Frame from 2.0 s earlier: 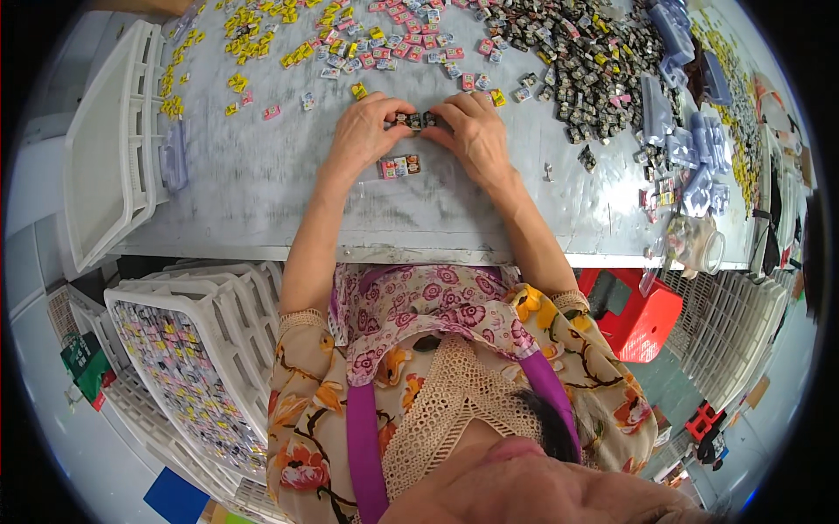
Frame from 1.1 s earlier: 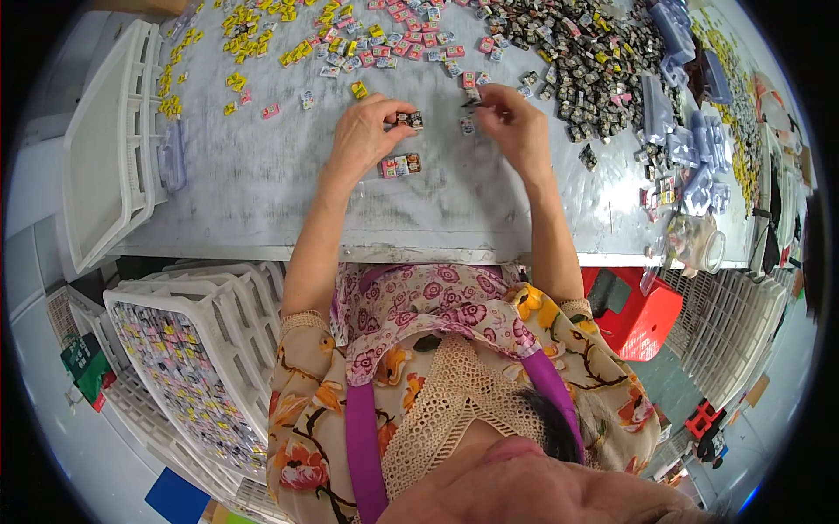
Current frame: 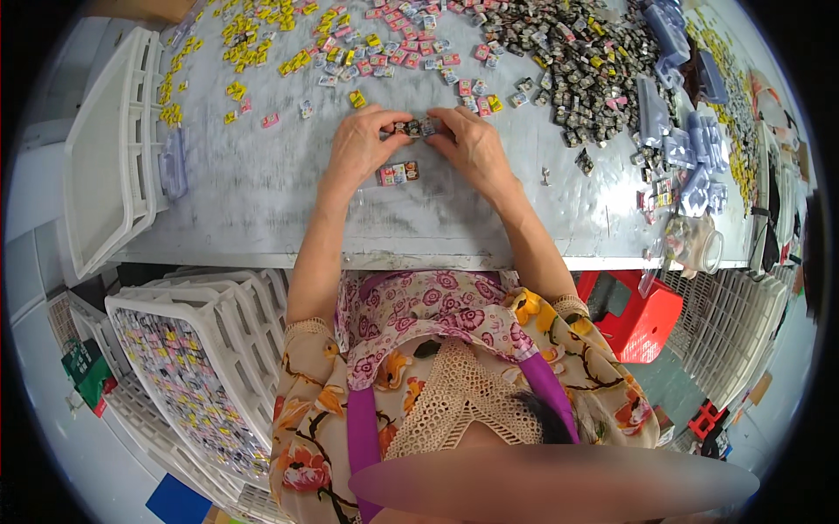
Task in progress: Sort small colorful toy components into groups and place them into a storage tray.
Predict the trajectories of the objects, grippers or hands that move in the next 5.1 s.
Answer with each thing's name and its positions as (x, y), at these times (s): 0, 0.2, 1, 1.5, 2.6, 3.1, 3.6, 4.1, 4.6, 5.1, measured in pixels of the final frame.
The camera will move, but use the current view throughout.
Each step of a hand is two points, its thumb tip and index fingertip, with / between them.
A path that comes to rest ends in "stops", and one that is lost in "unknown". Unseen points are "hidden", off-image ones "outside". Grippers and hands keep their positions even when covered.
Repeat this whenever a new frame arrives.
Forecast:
black mini toy carton: (475, 128) (476, 131) (505, 143) stops
pink mini toy carton: (464, 88) (464, 88) (463, 92) (382, 126) stops
pink mini toy carton: (482, 105) (482, 105) (484, 107) (485, 108) (441, 123) stops
yellow mini toy carton: (357, 98) (357, 98) (357, 98) (357, 98) (357, 98) (354, 100) (348, 124) (353, 129) (371, 130) (375, 132)
yellow mini toy carton: (494, 102) (494, 102) (494, 102) (494, 102) (494, 102) (506, 101) (512, 101) (514, 109) (512, 117) (466, 119)
left hand: (406, 140)/(407, 117) (405, 140)/(406, 115) (455, 95)/(466, 85) (375, 130)/(384, 112) (392, 138)/(392, 115) (356, 106)/(354, 89) (352, 130)/(350, 115) (352, 136)/(354, 111) (375, 140)/(373, 119) (381, 143)/(378, 119)
right hand: (437, 138)/(436, 115) (466, 139)/(461, 109) (484, 114)/(483, 101) (489, 122)/(487, 105) (454, 128)/(447, 109) (512, 110)/(515, 94) (507, 111)/(516, 89) (507, 111)/(511, 100) (507, 120)/(510, 105) (467, 124)/(469, 110)

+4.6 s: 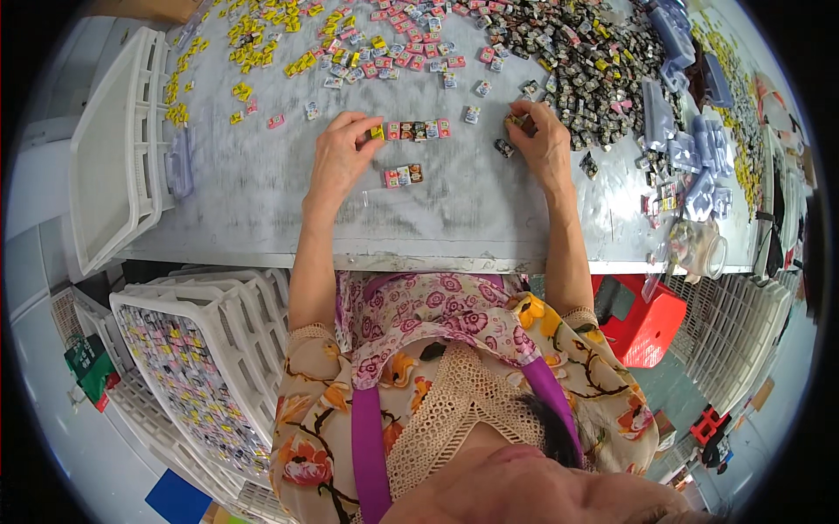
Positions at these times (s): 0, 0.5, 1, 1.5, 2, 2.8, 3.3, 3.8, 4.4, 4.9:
yellow mini toy carton: (516, 121) (472, 123) (463, 129) (462, 132) (454, 144) (455, 133) (456, 130) (454, 132) (448, 131) (448, 137)
left hand: (381, 142)/(378, 121) (386, 145)/(384, 122) (386, 145)/(384, 122) (382, 148)/(380, 119) (378, 150)/(376, 126) (372, 140)/(372, 125) (365, 136)/(363, 125) (371, 140)/(371, 122) (389, 142)/(391, 115) (395, 146)/(395, 127)
right hand: (512, 123)/(515, 108) (472, 127)/(474, 113) (464, 133)/(462, 113) (472, 141)/(471, 124) (462, 155)/(459, 133) (462, 145)/(462, 124) (461, 141)/(461, 120) (460, 142)/(457, 119) (442, 141)/(445, 119) (442, 145)/(443, 128)

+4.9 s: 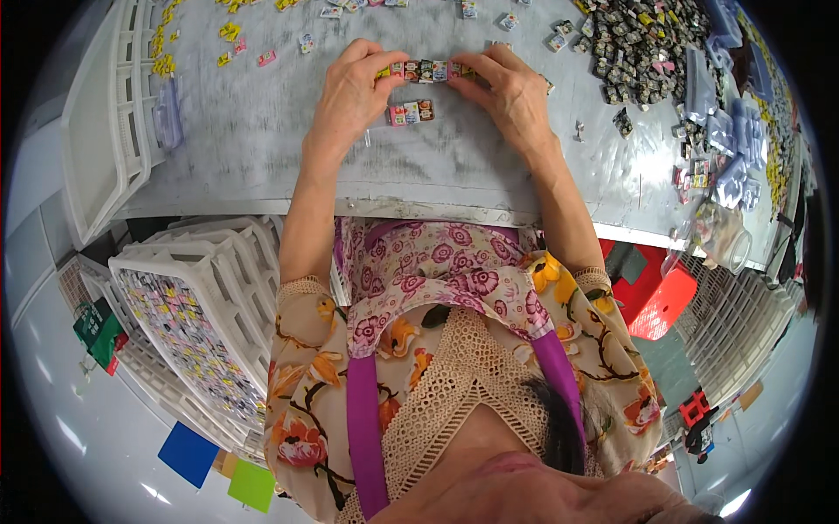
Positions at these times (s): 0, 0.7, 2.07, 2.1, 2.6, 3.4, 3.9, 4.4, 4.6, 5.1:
pair of dark mini toy cartons: (419, 71) (407, 134) stops
blue-white mini toy carton: (440, 71) (427, 132) (437, 126) stops
pink mini toy carton: (397, 69) (387, 136) stops
pink mini toy carton: (454, 71) (437, 131) (449, 125) stops
yellow mini toy carton: (384, 72) (374, 139) stops
yellow mini toy carton: (465, 72) (450, 129) (459, 123) (459, 123) hidden hidden hidden hidden hidden hidden
left hand: (403, 80)/(404, 59) (391, 143)/(389, 122) (385, 139)/(368, 124) (384, 138)/(367, 123) (379, 141)/(371, 123) (376, 143)/(388, 124) stops
right hand: (458, 80)/(460, 61) (449, 139)/(446, 118) (435, 143)/(440, 82) (432, 147)/(437, 90) (429, 168)/(412, 108) stops

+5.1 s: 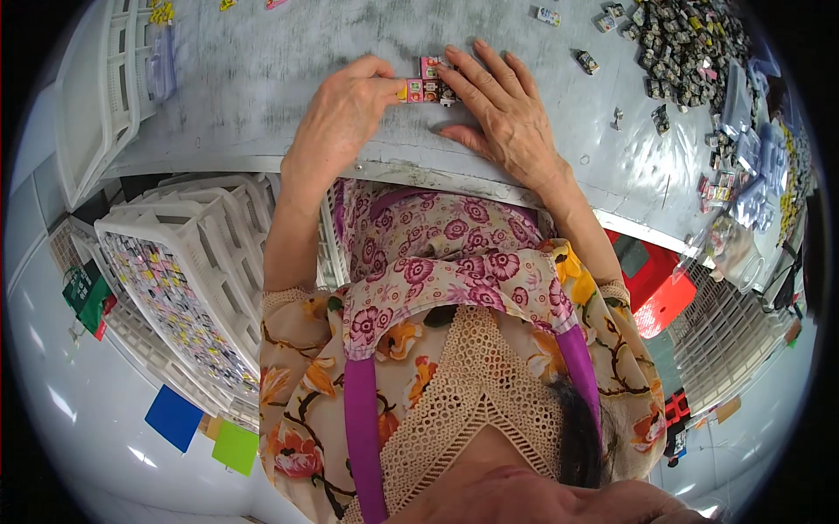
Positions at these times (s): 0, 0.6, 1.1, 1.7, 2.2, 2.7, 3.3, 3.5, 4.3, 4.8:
clear blister pack with mini toy cartons: (437, 72) (435, 75) (437, 76) (439, 74) (439, 75) (459, 74) (442, 77) (431, 86) (173, 258) (158, 265)
pair of dark mini toy cartons: (438, 90) (438, 90) (438, 90) (438, 90) (438, 90) (435, 91) (432, 92) (420, 99) (184, 258) hidden
pink mini toy carton: (478, 90) (478, 90) (478, 90) (478, 90) (478, 90) (478, 90) (470, 92) (409, 108) (179, 225) hidden
yellow mini toy carton: (401, 90) (401, 90) hidden hidden hidden hidden hidden (384, 111) hidden hidden
yellow mini toy carton: hidden hidden hidden hidden hidden hidden (486, 93) (481, 95) (172, 215) hidden
left hand: (393, 98)/(406, 82) (393, 113)/(400, 92) (424, 119)/(426, 73) (423, 113)/(429, 68) (426, 113)/(429, 68) (444, 137)/(454, 83) (426, 116)/(417, 53) (424, 119)/(406, 54) (169, 284)/(151, 260) (157, 282)/(148, 272)
right hand: (450, 134)/(438, 68) (447, 135)/(435, 68) (458, 109)/(451, 84) (459, 108)/(451, 87) (465, 105)/(447, 85) (491, 127)/(498, 74) (474, 115)/(473, 56) (470, 111)/(465, 56) (337, 185)/(275, 132) (399, 139)/(373, 114)

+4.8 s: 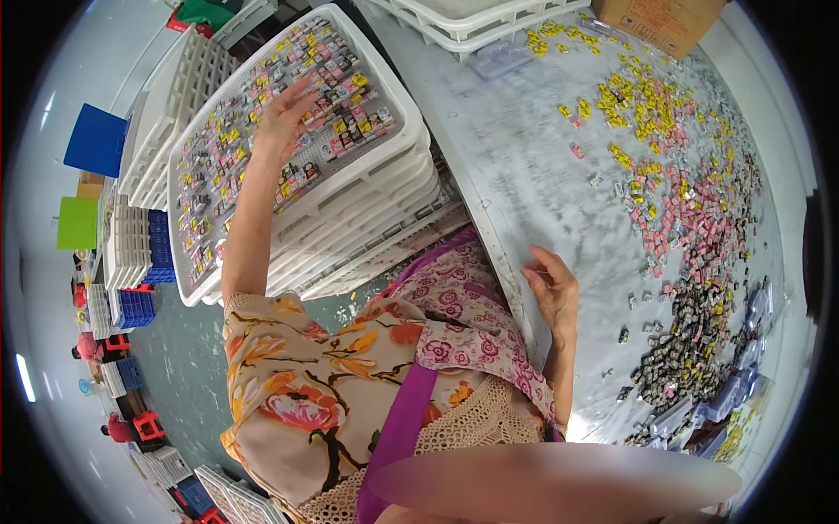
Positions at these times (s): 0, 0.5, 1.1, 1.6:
left hand: (308, 95)/(309, 80) (329, 111)/(319, 85) (356, 78)/(349, 53) (344, 74)/(346, 51)
right hand: (525, 273)/(532, 249) (528, 273)/(534, 255) (551, 353)/(538, 294) (635, 452)/(552, 477)

